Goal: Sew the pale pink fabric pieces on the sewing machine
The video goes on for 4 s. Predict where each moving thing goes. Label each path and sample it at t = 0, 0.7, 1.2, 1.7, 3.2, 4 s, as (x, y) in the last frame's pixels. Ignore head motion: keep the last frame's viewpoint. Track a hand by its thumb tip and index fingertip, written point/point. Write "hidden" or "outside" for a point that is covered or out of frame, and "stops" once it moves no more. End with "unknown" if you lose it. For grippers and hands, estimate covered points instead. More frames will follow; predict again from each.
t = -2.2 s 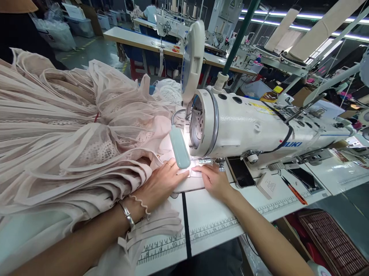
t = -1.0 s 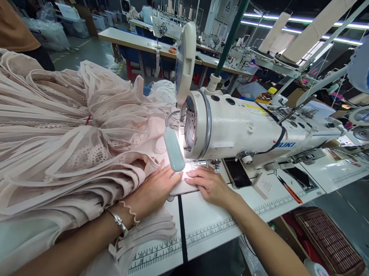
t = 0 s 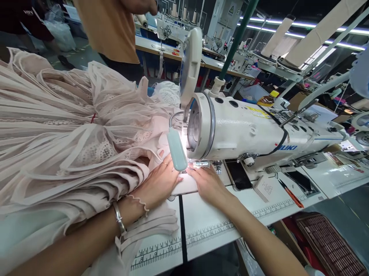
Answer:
pale pink lace garment piece: (165, 152) (163, 148) (162, 146) (160, 143) (160, 140) (158, 144)
pale pink lace garment piece: hidden hidden hidden (159, 205) (159, 205) (169, 201)
left hand: (180, 175)/(181, 173) (177, 170)/(178, 172) (179, 166)/(179, 167) (178, 167)/(179, 167) (172, 160)/(173, 163) (143, 212)/(155, 214)
right hand: (201, 180)/(185, 171) (199, 173)/(191, 174) (203, 178)/(188, 169) (205, 178)/(188, 168) (203, 174)/(194, 173) (194, 214)/(198, 213)

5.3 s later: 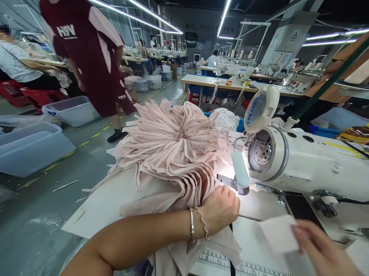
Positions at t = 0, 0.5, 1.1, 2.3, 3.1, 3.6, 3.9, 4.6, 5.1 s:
pale pink lace garment piece: (211, 184) (212, 183) (217, 190) (215, 192) (212, 189) (213, 189) (213, 188) (212, 185) (211, 182)
small pale pink fabric tab: (279, 234) (250, 204) (249, 205) (247, 200) (246, 197) (247, 198) (247, 197) (247, 194) (247, 193)
left hand: (231, 201)/(229, 205) (230, 202)/(228, 204) (234, 209)/(235, 199) (230, 208)/(240, 202) (231, 203)/(237, 198) (232, 207)/(243, 200) (234, 204)/(242, 198) (232, 201)/(241, 197) (232, 200)/(241, 194)
right hand: (282, 221)/(275, 221) (258, 208)/(256, 209) (260, 209)/(260, 215) (245, 196)/(247, 203) (244, 202)/(237, 195) (251, 201)/(235, 191) (253, 202)/(236, 191) (249, 199)/(236, 194) (247, 197)/(237, 195)

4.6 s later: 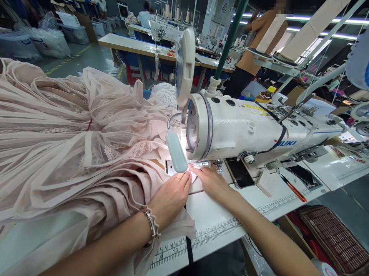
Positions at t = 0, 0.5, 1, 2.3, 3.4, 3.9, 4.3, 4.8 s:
pale pink lace garment piece: (163, 176) (161, 172) (160, 171) (164, 168) (162, 159) (163, 157) (163, 150) (164, 148)
left hand: (183, 185)/(192, 176) (183, 184)/(191, 174) (179, 179)/(185, 179) (180, 180)/(183, 183) (178, 179)/(186, 175) (178, 172)/(185, 172) (177, 170)/(179, 171) (179, 170)/(180, 169)

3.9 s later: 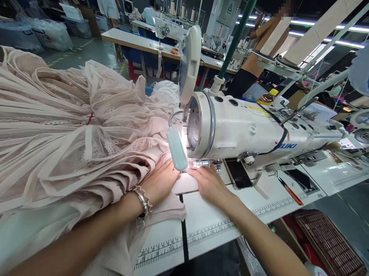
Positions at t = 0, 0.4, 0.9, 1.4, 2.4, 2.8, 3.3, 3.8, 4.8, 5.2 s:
pale pink lace garment piece: (163, 155) (162, 147) (164, 146) (161, 143) (160, 144) (160, 144) (160, 143) (160, 143) (157, 141) (157, 141)
pale pink lace garment piece: hidden hidden hidden hidden (169, 202) (169, 202) (169, 202) (169, 202) (158, 181) (159, 177)
small pale pink fabric tab: (185, 177) (188, 179) (189, 180) (193, 179) (192, 177) (192, 176) (191, 176) hidden hidden hidden
left hand: (177, 171)/(184, 171) (176, 168)/(178, 170) (178, 168)/(179, 168) (180, 168)/(179, 164) (179, 168)/(176, 166) (179, 168)/(177, 165) (179, 168)/(177, 163) (174, 166)/(175, 164) (170, 193)/(172, 183) (169, 191)/(182, 179)
right hand: (202, 179)/(185, 170) (201, 175)/(188, 170) (201, 173)/(194, 172) (205, 178)/(188, 168) (205, 179)/(188, 167) (202, 176)/(188, 167) (202, 176)/(188, 168) (194, 174)/(191, 173) (228, 176)/(228, 180) (267, 184)/(261, 184)

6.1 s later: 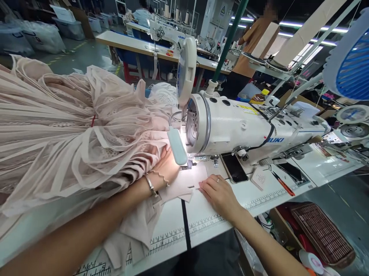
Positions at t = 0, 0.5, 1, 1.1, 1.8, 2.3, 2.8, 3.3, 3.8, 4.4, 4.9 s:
pale pink lace garment piece: (164, 169) (166, 167) (168, 169) (167, 170) (162, 168) (163, 167) (161, 165) (160, 160) (159, 158) (161, 154) (163, 156)
small pale pink fabric tab: (197, 176) (191, 176) (190, 174) (190, 174) (186, 174) (192, 175) (192, 175) (192, 175) (192, 175) (186, 169) (187, 170)
right hand: (202, 185)/(200, 188) (198, 179)/(199, 185) (192, 169)/(192, 174) (192, 169)/(192, 174) (191, 176)/(184, 171) (199, 172)/(186, 167) (198, 172)/(186, 168) (196, 171)/(187, 170) (195, 170)/(186, 170) (201, 174)/(186, 171) (201, 171)/(189, 172)

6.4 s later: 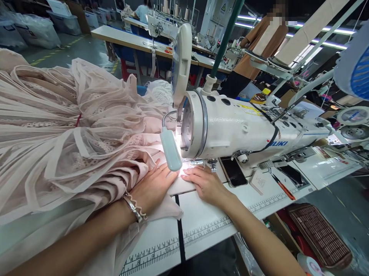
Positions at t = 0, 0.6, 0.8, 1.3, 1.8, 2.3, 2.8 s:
pale pink lace garment piece: (155, 155) (156, 152) (158, 152) (159, 152) (159, 143) (156, 144) (154, 144)
small pale pink fabric tab: (180, 176) (183, 180) (183, 180) (185, 179) (188, 179) (188, 179) (186, 177)
left hand: (175, 185)/(181, 175) (174, 176)/(177, 171) (175, 175)/(175, 173) (172, 173)/(175, 173) (173, 166)/(175, 170) stops
right hand: (196, 179)/(182, 178) (196, 178)/(182, 171) (196, 177)/(182, 170) (196, 173)/(188, 171) (199, 176)/(185, 169) stops

